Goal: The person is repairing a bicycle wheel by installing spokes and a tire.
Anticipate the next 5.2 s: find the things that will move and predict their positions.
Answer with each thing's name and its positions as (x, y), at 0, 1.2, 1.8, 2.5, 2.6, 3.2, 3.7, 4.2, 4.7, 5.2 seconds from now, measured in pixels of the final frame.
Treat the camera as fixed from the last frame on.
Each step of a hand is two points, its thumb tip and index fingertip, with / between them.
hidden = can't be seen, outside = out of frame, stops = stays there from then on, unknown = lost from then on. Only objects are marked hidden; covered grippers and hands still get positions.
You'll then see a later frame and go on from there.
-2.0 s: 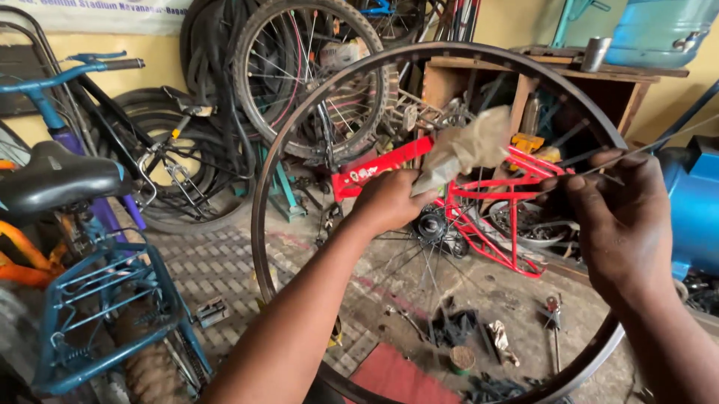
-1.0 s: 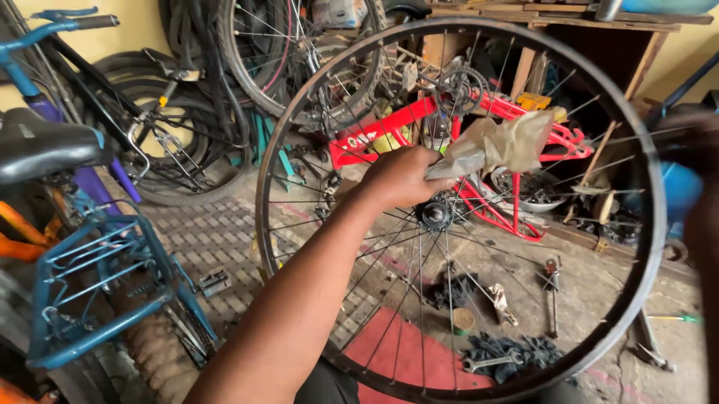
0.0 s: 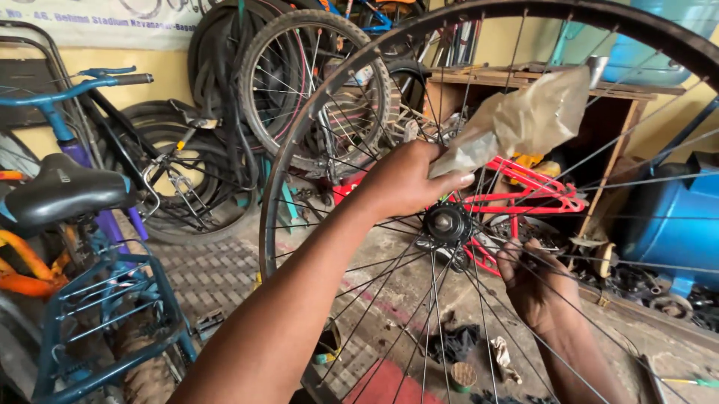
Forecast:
black spoked bicycle wheel: (449, 224) (456, 232) (453, 237) (448, 229) (442, 225) (422, 174) (422, 180) (420, 197) (427, 223) (419, 252)
plastic bag of spokes: (519, 123) (524, 133) (512, 138) (470, 118) (466, 114) (430, 108) (444, 120) (431, 124) (440, 145) (468, 197)
single thin metal spoke: (494, 245) (487, 245) (448, 246) (399, 247) (445, 232) (476, 204) (438, 231) (475, 237) (456, 258) (447, 277)
left hand: (468, 183)/(442, 177) (475, 190)/(447, 183) (479, 204)/(451, 194) (457, 184)/(438, 177) (453, 179)/(439, 172) (426, 158)/(396, 163) (428, 165)/(398, 163) (422, 174)/(392, 175) (432, 187)/(405, 185) (445, 230)/(424, 209)
right hand: (535, 245)/(532, 243) (506, 241)/(497, 238) (499, 245)/(488, 248) (528, 207)/(498, 205) (547, 203)/(507, 203) (536, 201)/(518, 197) (448, 235)/(467, 231) (507, 269)/(511, 265) (461, 272)/(478, 254) (446, 300)/(453, 292)

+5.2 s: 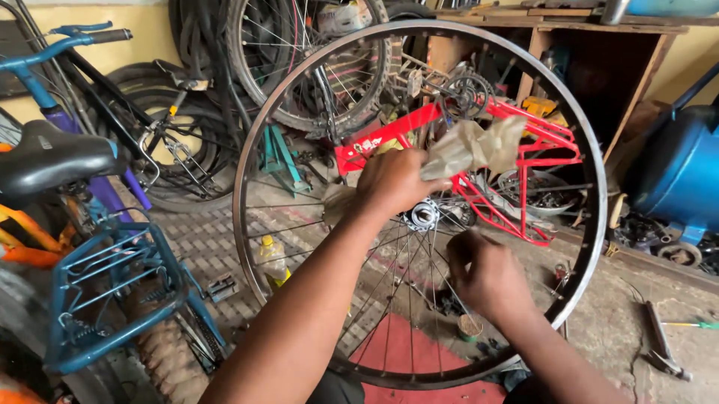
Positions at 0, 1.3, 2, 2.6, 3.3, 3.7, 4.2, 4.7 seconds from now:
black spoked bicycle wheel: (422, 209) (469, 223) (481, 211) (478, 205) (449, 181) (409, 177) (398, 186) (403, 188)
plastic bag of spokes: (474, 148) (285, 248) (347, 321) (398, 324) stops
single thin metal spoke: (452, 233) hidden hidden hidden hidden (452, 189) (448, 213) (457, 225)
left hand: (450, 185)/(428, 164) (215, 196)/(238, 207) (336, 298)/(343, 303) (393, 204)/(382, 195) (450, 208)/(451, 209) (424, 195)/(415, 208) (422, 197)/(414, 217) (429, 205)/(418, 220)
right hand: (450, 256)/(457, 248) (490, 237)/(490, 237) (495, 233)/(494, 235) (503, 217)/(502, 216) (459, 221)/(460, 218) (488, 213)/(484, 200) (472, 232)/(464, 222) (471, 238)/(472, 227)

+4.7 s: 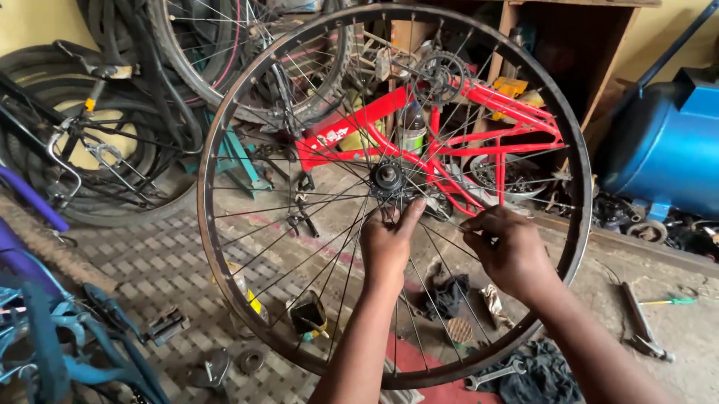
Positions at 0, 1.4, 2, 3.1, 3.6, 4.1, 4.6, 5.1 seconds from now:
black spoked bicycle wheel: (390, 185) (364, 197) (363, 195) (433, 272) (415, 302) (415, 295) (419, 287) (418, 287)
single thin metal spoke: (452, 224) (449, 205) (457, 207) hidden hidden hidden hidden hidden
left hand: (420, 204)/(408, 220) (420, 204)/(386, 207) (417, 201)/(388, 198) (460, 249)/(450, 226) outside outside (392, 321)/(386, 325) (436, 234)/(437, 233)
right hand: (468, 239)/(469, 226) (480, 242)/(501, 213) (493, 229)/(510, 218) (466, 249)/(474, 230) (455, 256)/(465, 247) (454, 248)/(473, 248) (453, 252)/(464, 239) (449, 257)/(467, 224)

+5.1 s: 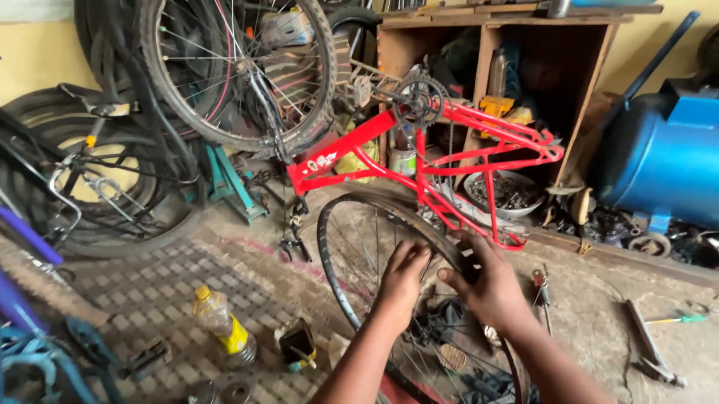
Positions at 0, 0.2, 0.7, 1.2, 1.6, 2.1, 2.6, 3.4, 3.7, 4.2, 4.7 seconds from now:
left hand: (426, 253)/(428, 252) (419, 256)/(424, 252) (416, 261)/(425, 252) (433, 268)/(429, 259) (434, 272)/(432, 260) (437, 272)/(429, 253) (437, 272)/(437, 268) (446, 290)/(449, 285) (450, 295)/(451, 290) (447, 288)/(449, 282) (431, 276)/(434, 266)
right hand: (438, 277)/(455, 242) (437, 277)/(443, 246) (427, 271)/(428, 252) (455, 239)/(457, 234) (456, 236)/(459, 232) (459, 234)/(460, 230) (458, 257)/(459, 250) (464, 283)/(459, 274) (460, 287)/(453, 279) (453, 283)/(445, 274) (438, 273)/(430, 256)

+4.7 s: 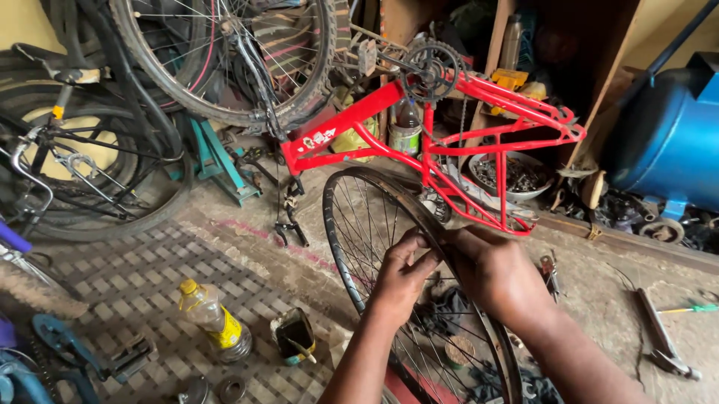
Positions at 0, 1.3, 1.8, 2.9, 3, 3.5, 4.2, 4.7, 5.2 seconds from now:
left hand: (440, 257)/(444, 246) (429, 249)/(430, 243) (442, 241)/(447, 237) (441, 236)/(452, 245) (441, 237)/(452, 245) (440, 236)/(457, 239) (438, 236)/(454, 239) (434, 237)/(450, 243) (432, 239)/(447, 243)
right hand: (452, 255)/(443, 236) (446, 266)/(447, 232) (454, 262)/(470, 223) (452, 264)/(456, 232) (452, 263)/(455, 232) (451, 263)/(457, 233) (449, 266)/(459, 233) (448, 268)/(469, 228) (449, 268)/(468, 224)

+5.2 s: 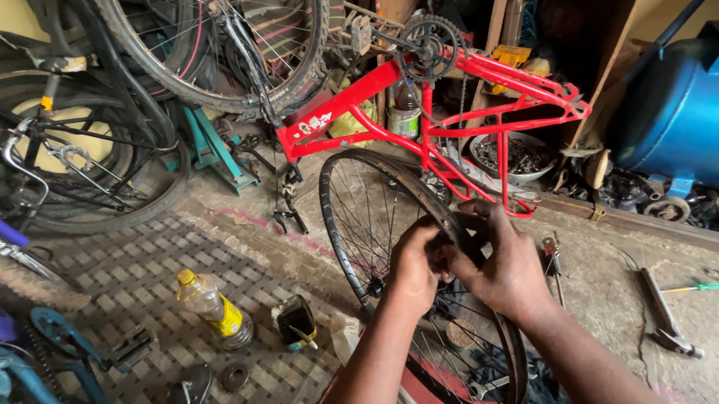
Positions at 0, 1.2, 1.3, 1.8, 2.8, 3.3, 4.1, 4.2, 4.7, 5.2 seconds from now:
black spoked bicycle wheel: (413, 285) (413, 285) (413, 286) (415, 285) (415, 284) (415, 286) (381, 261) (378, 257) (374, 263) (381, 259)
plastic bag of spokes: (345, 337) (345, 337) (345, 337) (345, 337) (345, 337) (345, 337) (345, 337) (382, 393) (353, 358) (353, 358)
left hand: (432, 224)/(448, 227) (435, 223)/(450, 223) (435, 224)/(450, 223) (434, 223)/(451, 227) (438, 225)/(450, 222) (429, 213)/(445, 219) (399, 218)/(363, 174) (397, 214)/(363, 170) (388, 204)/(360, 165) (391, 207)/(380, 172)
right hand: (449, 254)/(469, 207) (449, 253)/(470, 205) (450, 253)/(471, 205) (449, 253)/(470, 205) (451, 251)/(476, 204) (443, 244)/(474, 198) (419, 383)/(430, 369) outside/(410, 399) (427, 374)/(431, 370) (440, 340)/(454, 306)

